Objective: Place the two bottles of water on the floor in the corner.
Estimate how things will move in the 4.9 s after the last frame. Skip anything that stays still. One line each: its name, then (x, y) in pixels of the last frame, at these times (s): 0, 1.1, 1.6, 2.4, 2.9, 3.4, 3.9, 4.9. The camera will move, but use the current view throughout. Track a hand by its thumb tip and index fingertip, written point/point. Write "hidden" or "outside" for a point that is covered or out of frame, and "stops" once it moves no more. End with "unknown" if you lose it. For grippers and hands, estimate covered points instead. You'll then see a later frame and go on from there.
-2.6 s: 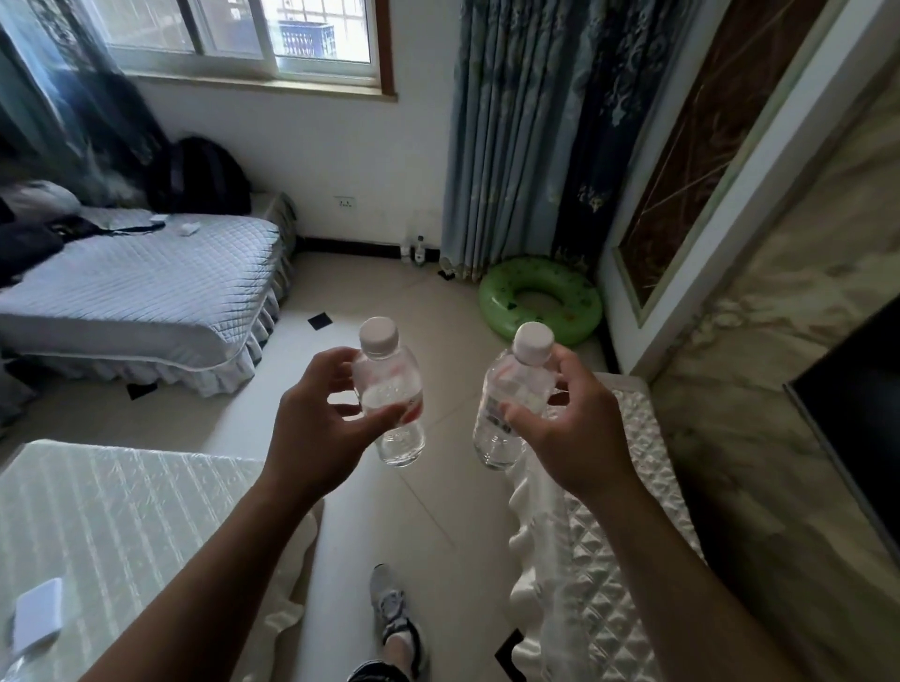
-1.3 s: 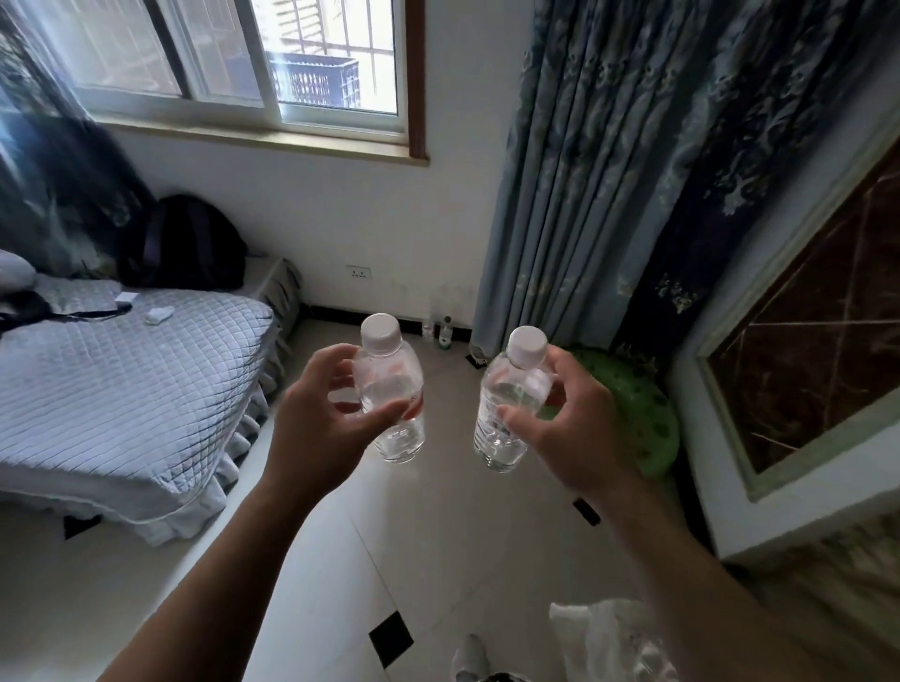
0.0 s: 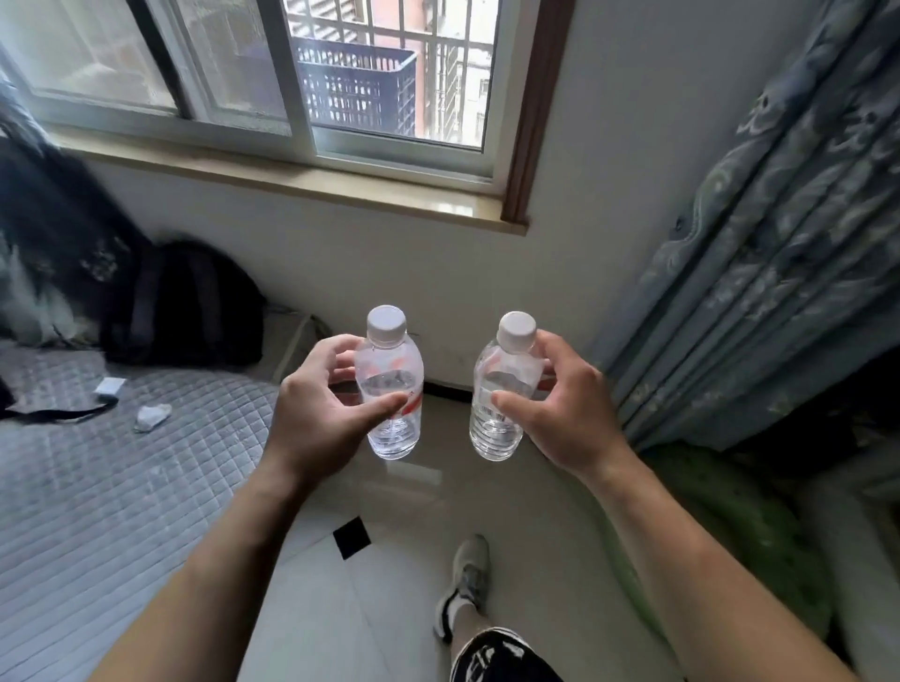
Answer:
clear water bottle with white cap: (390, 384) (426, 252) (442, 324) (439, 387) (441, 397) stops
clear water bottle with white cap: (503, 387) (474, 271) (472, 344) (463, 396) (465, 407) stops
left hand: (404, 401)/(373, 345) (431, 252)/(422, 228) (446, 326)/(441, 310) (442, 391)/(438, 376) (443, 403)/(441, 386) (441, 408)/(441, 391) (442, 410)/(443, 388) (439, 368)/(438, 355)
right hand: (495, 395)/(512, 338) (466, 259)/(475, 237) (463, 339)/(470, 321) (454, 396)/(461, 381) (456, 409)/(463, 393) (457, 410)/(462, 393) (455, 408)/(462, 392) (462, 377)/(468, 367)

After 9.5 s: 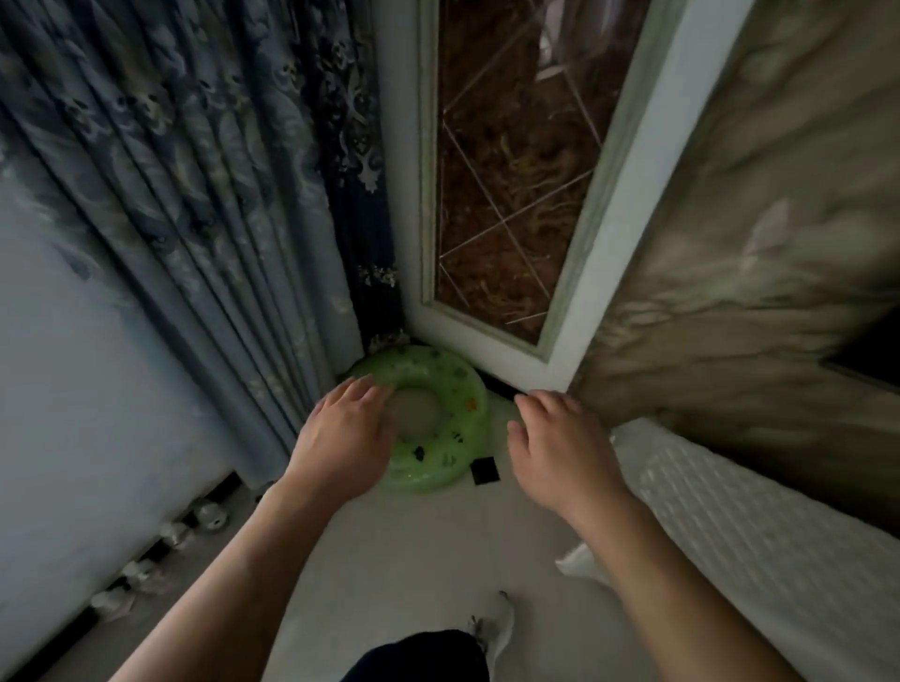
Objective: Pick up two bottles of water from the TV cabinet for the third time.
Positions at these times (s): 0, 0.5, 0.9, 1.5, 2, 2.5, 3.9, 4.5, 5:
left hand: (396, 409)/(395, 389) (529, 343)/(522, 335) (609, 326)/(592, 319) (833, 419)/(790, 396) outside outside outside outside outside
right hand: (522, 419)/(528, 415) (640, 353)/(638, 349) (716, 347)/(708, 343) outside outside outside outside outside outside

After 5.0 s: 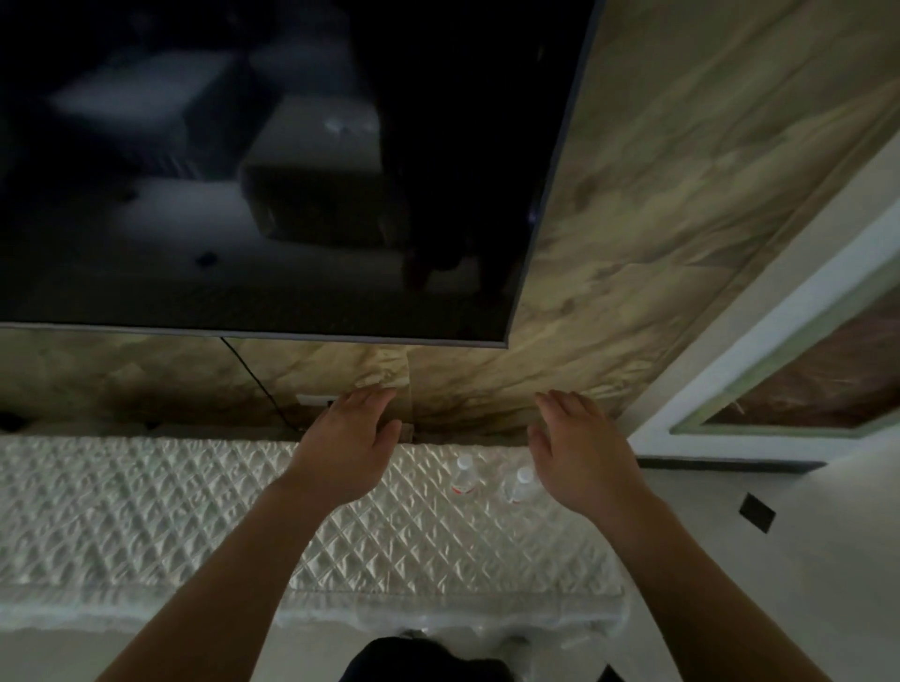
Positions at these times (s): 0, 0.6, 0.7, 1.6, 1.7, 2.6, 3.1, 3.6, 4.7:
clear water bottle with white cap: (463, 475) (463, 475) (463, 475) (463, 475) (463, 475) (466, 460) (449, 402) (418, 376) (330, 443)
clear water bottle with white cap: (517, 485) (517, 485) (517, 485) (517, 485) (517, 485) (526, 471) (542, 414) (527, 380) (477, 382)
left hand: (402, 419)/(397, 384) (468, 451)/(446, 414) (471, 452)/(448, 417) (480, 484)/(440, 457) (482, 484)/(441, 460) (483, 466)/(457, 445) (469, 416)/(443, 387) (443, 396)/(410, 347) (363, 445)/(299, 397)
right hand: (536, 422)/(541, 390) (558, 445)/(559, 415) (551, 447)/(554, 417) (508, 489)/(535, 465) (505, 492)/(533, 469) (511, 477)/(536, 458) (524, 427)/(550, 401) (511, 395)/(541, 349) (467, 396)/(470, 326)

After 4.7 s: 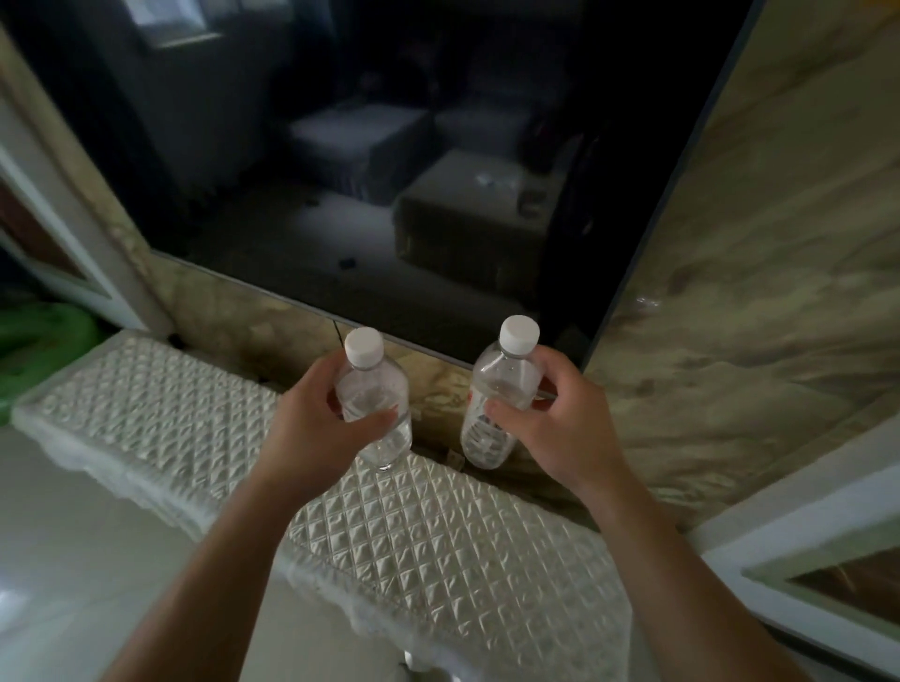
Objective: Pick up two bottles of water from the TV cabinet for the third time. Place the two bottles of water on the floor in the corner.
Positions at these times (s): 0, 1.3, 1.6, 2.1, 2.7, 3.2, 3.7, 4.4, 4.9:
clear water bottle with white cap: (374, 401) outside outside outside outside outside outside outside outside
clear water bottle with white cap: (501, 395) (0, 511) outside outside outside outside outside outside outside
left hand: (397, 412)/(366, 360) outside outside outside outside outside outside outside outside
right hand: (488, 403)/(511, 349) outside outside outside outside outside outside outside outside

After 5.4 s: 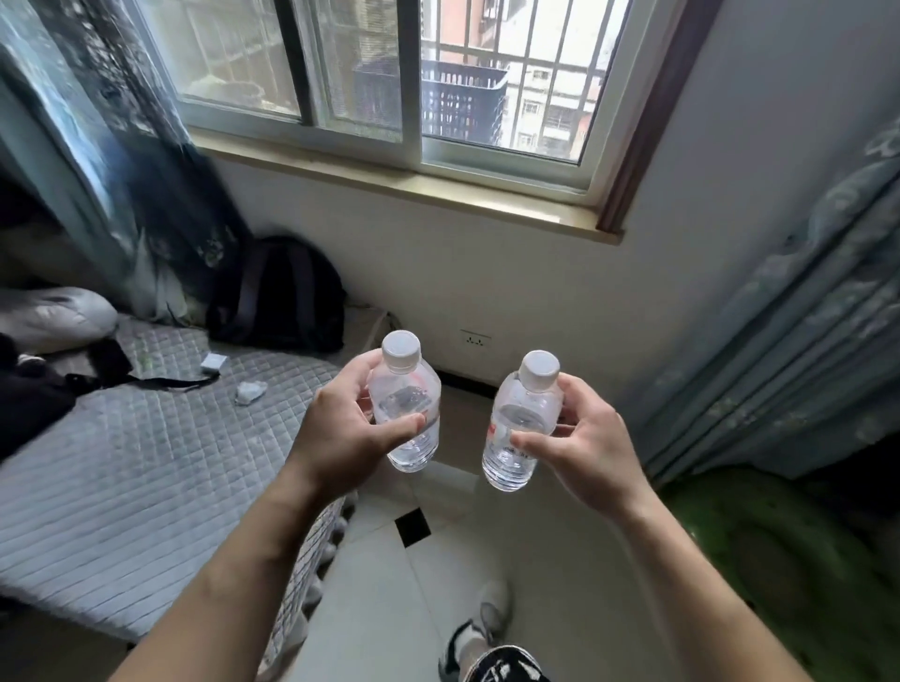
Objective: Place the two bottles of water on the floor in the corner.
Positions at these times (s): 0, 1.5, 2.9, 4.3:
clear water bottle with white cap: (406, 402) (422, 199) (454, 368) (451, 388)
clear water bottle with white cap: (520, 422) (456, 213) (473, 372) (471, 396)
left hand: (428, 420)/(408, 359) (424, 206)/(427, 188) (453, 375)/(457, 360) (449, 396)/(457, 379)
right hand: (516, 442)/(526, 380) (451, 218)/(461, 202) (470, 378)/(475, 364) (468, 403)/(474, 386)

